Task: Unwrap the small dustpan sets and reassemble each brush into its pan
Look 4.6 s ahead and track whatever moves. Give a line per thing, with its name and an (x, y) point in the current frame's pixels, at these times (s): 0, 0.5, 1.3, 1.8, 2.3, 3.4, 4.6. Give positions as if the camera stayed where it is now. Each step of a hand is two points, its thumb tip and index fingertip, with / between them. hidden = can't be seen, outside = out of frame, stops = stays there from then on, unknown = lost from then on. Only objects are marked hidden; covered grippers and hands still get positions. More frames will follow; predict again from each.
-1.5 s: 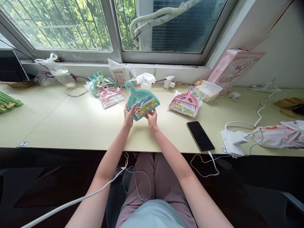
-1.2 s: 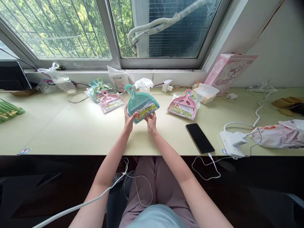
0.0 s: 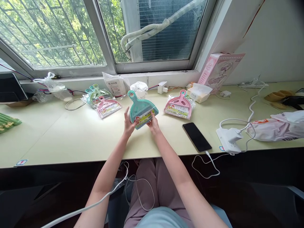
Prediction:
teal dustpan and brush set with label: (142, 110) (149, 103) (142, 107) (140, 107) (147, 105) (139, 107) (150, 107)
left hand: (140, 119)/(128, 107) (139, 121)/(142, 114) (137, 117)/(131, 111) (135, 117)/(129, 110) (135, 118)/(137, 111) (136, 116)/(131, 112) (146, 129)/(146, 115)
right hand: (149, 112)/(148, 113) (151, 111)/(153, 110) (150, 111)/(149, 111) (146, 112)/(147, 111) (149, 113)/(151, 111) (145, 115)/(145, 117) (158, 113)/(155, 117)

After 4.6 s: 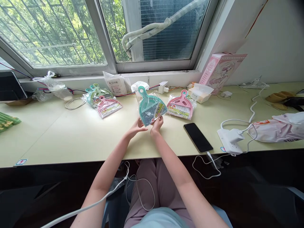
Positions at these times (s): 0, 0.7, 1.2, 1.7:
teal dustpan and brush set with label: (151, 107) (142, 107) (143, 109) (144, 109)
left hand: (148, 128)/(147, 115) (141, 116)/(135, 112) (142, 119)/(135, 114) (145, 121)/(137, 113)
right hand: (159, 113)/(156, 116) (149, 115)/(152, 114) (151, 114)/(152, 117) unknown

